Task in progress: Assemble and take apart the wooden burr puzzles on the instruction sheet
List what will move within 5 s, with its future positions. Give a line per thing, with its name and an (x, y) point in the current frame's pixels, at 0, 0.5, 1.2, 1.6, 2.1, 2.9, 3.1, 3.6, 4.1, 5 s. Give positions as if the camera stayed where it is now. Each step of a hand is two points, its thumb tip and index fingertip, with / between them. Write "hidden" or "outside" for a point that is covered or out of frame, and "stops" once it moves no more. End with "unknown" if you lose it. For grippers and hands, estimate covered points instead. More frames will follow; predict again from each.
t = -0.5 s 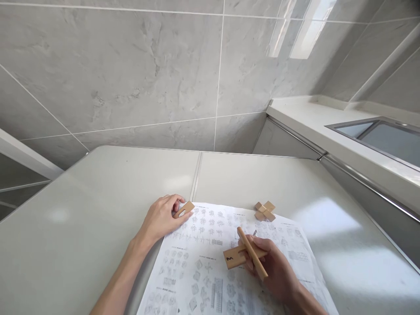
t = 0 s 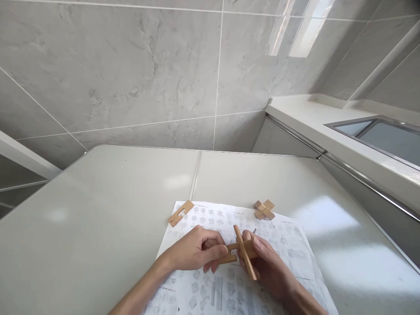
flat wooden plank with side-opening notch: (234, 252) (235, 249) (232, 250) (214, 221) (215, 226) (193, 214) (188, 212) stops
flat wooden plank with closed slot: (245, 253) (256, 254) (254, 261) (238, 246) (192, 219) stops
pale wooden block with wide notch: (264, 209) (264, 209) (264, 209) (264, 209) (264, 209) (264, 209) (264, 209) (264, 209) (264, 209) (230, 243)
pale notched wooden block: (264, 209) (264, 209) (264, 209) (264, 209) (264, 209) (264, 209) (264, 209) (264, 209) (264, 209) (228, 239)
pale notched wooden block with marked end: (264, 209) (264, 209) (264, 209) (264, 209) (264, 209) (264, 209) (264, 209) (264, 209) (264, 209) (231, 235)
left hand: (230, 248)/(222, 261) (232, 245)/(224, 257) (226, 241)/(219, 253) (212, 219)/(202, 233) (214, 229)/(209, 230) (199, 220)/(213, 216) (211, 227)/(220, 228) (219, 236)/(224, 240) (218, 236)/(223, 242) (239, 268)/(232, 225)
right hand: (251, 238)/(250, 255) (253, 242)/(243, 245) (253, 242)/(244, 247) (239, 232)/(238, 224) (238, 234)/(240, 225) (235, 240)/(233, 236) (235, 240)/(233, 241) (237, 236)/(234, 242) (263, 217)/(264, 210) (246, 243)/(243, 252)

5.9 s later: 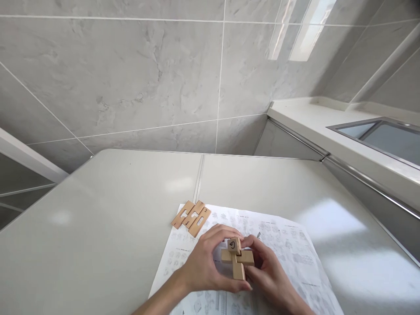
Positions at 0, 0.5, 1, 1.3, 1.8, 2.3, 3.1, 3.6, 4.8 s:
pale wooden block with wide notch: (238, 264) (232, 253) (230, 246) (231, 247) (233, 250) (233, 252) (236, 258) (230, 256) (230, 256)
pale notched wooden block: (238, 256) (237, 252) (247, 241) (247, 240) (247, 250) (241, 259) stops
pale notched wooden block with marked end: (234, 248) (229, 240) (228, 235) (229, 236) (231, 238) (232, 239) (234, 243) (234, 244) (243, 231)
left hand: (254, 300)/(246, 245) (249, 277)/(240, 238) (243, 263)/(236, 230) (245, 265)/(238, 232) (248, 269)/(240, 233) (250, 273)/(241, 234) (252, 288)/(245, 240) (245, 287)/(240, 245) (239, 285)/(232, 249)
right hand: (233, 264)/(242, 256) (235, 262)/(233, 243) (240, 243)/(242, 237) (241, 242)/(243, 236) (240, 247)/(240, 234) (238, 253)/(234, 240) (242, 251)/(232, 249) (242, 252)/(231, 255) (248, 234)/(254, 246)

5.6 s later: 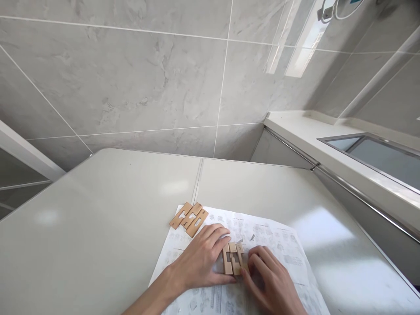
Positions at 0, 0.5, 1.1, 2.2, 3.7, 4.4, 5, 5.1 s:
flat wooden plank with side-opening notch: (180, 215) (180, 215) (180, 215) (180, 215) (215, 214) (230, 224) stops
flat wooden plank with side-opening notch: (191, 215) (191, 215) (191, 215) (191, 215) (217, 220) (231, 234) (231, 238) (231, 240)
flat wooden plank with closed slot: (197, 222) (197, 222) (197, 222) (197, 222) (221, 229) (238, 245) (237, 265) (239, 268)
pale wooden block with wide notch: (227, 260) (223, 260) (169, 256) (172, 254) stops
pale notched wooden block: (235, 259) (231, 258) (175, 250) (180, 248) stops
pale notched wooden block with marked end: (242, 256) (236, 259) (180, 244) stops
left hand: (238, 288)/(237, 243) (241, 285)/(243, 244) (181, 253)/(170, 229) (169, 201)/(168, 202) (217, 224)/(211, 228) (223, 230)/(219, 230) (229, 242)/(225, 240) (229, 244)/(224, 243)
right hand: (244, 267)/(251, 277) (239, 255)/(246, 272) (240, 255)/(251, 273) (240, 255)/(250, 272) (240, 255)/(251, 273) (244, 250)/(241, 238) (238, 269)/(244, 264) (239, 273)/(246, 268)

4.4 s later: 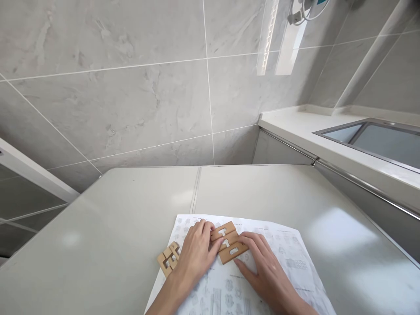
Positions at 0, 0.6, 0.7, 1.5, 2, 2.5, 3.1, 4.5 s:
flat wooden plank with side-opening notch: (227, 241) (228, 245) (228, 247) (237, 252) (234, 246) stops
flat wooden plank with closed slot: (234, 251) (236, 272) (237, 275) (247, 237) (246, 238) (244, 240) (242, 242) (235, 250)
left hand: (220, 237)/(216, 237) (226, 249)/(222, 247) (227, 251)/(221, 251) (235, 248)/(237, 262) (233, 245)/(235, 260) (233, 245)/(233, 263) (231, 246)/(229, 263) (235, 247)/(230, 265)
right hand: (241, 256)/(237, 244) (238, 277)/(242, 271) (239, 280)/(245, 275) (253, 245)/(244, 239) (253, 251)/(241, 231) (253, 254)/(239, 231) (250, 258)/(238, 233) (245, 265)/(232, 237)

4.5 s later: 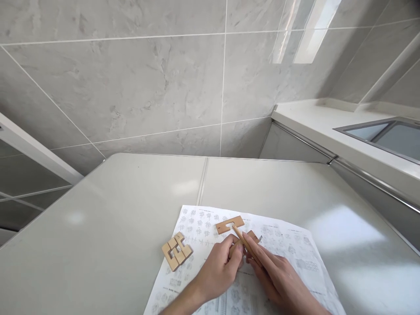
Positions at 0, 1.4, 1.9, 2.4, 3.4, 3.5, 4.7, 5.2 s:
flat wooden plank with side-opening notch: (229, 225) (229, 225) (239, 226) (249, 227) (259, 217) (257, 218) (245, 236) (244, 236)
flat wooden plank with side-opening notch: (245, 243) (222, 224) (222, 221) (224, 222) (233, 226) (234, 227) (239, 238) (239, 239)
flat wooden plank with closed slot: (245, 245) (222, 218) (223, 219) (223, 218) (233, 220) (234, 222) (238, 234) (239, 238)
left hand: (246, 242)/(239, 260) (222, 221)/(230, 234) (225, 224)/(236, 227) (226, 224)/(234, 226) (234, 227)/(241, 231) (235, 229)/(243, 233) (250, 252)/(248, 266) (249, 256)/(246, 272)
right hand: (255, 260)/(244, 232) (254, 248)/(243, 229) (237, 230)/(228, 225) (253, 226)/(251, 228) (266, 222)/(260, 226) (265, 226)/(257, 227) (254, 235)/(253, 249) (254, 237)/(254, 250)

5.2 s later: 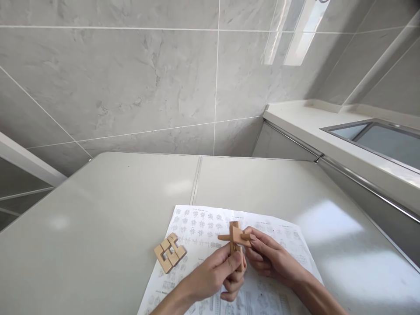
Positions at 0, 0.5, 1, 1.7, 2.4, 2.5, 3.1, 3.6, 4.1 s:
flat wooden plank with side-opening notch: (239, 235) (235, 234) (236, 244) (262, 222) (292, 219) stops
flat wooden plank with side-opening notch: (234, 239) (238, 236) (241, 239) (259, 225) (287, 222) (287, 222) (287, 218) stops
flat wooden plank with closed slot: (234, 237) (241, 236) (243, 246) (260, 223) (289, 221) stops
pale wooden block with wide notch: (162, 259) (162, 259) (162, 259) (162, 259) (162, 259) (162, 259) (168, 258) (223, 256) (222, 252)
pale notched wooden block: (170, 253) (170, 253) (170, 253) (170, 253) (170, 253) (170, 253) (176, 253) (235, 253) (231, 241)
pale notched wooden block with marked end: (177, 246) (177, 246) (177, 246) (177, 246) (177, 246) (177, 246) (182, 244) (238, 251) (239, 251)
left hand: (244, 255)/(241, 271) (246, 254)/(242, 268) (245, 259)/(241, 277) (255, 289)/(249, 283) (185, 259)/(176, 240) (183, 259)/(170, 235) (188, 255)/(181, 231) (244, 276)/(239, 231) (226, 276)/(223, 240)
right hand: (249, 236)/(249, 248) (245, 235)/(247, 251) (248, 244)/(251, 259) (268, 232)/(269, 248) (294, 228)/(295, 232) (293, 229)/(293, 232) (254, 246)/(257, 258) (249, 240)/(247, 246) (238, 264)/(242, 258)

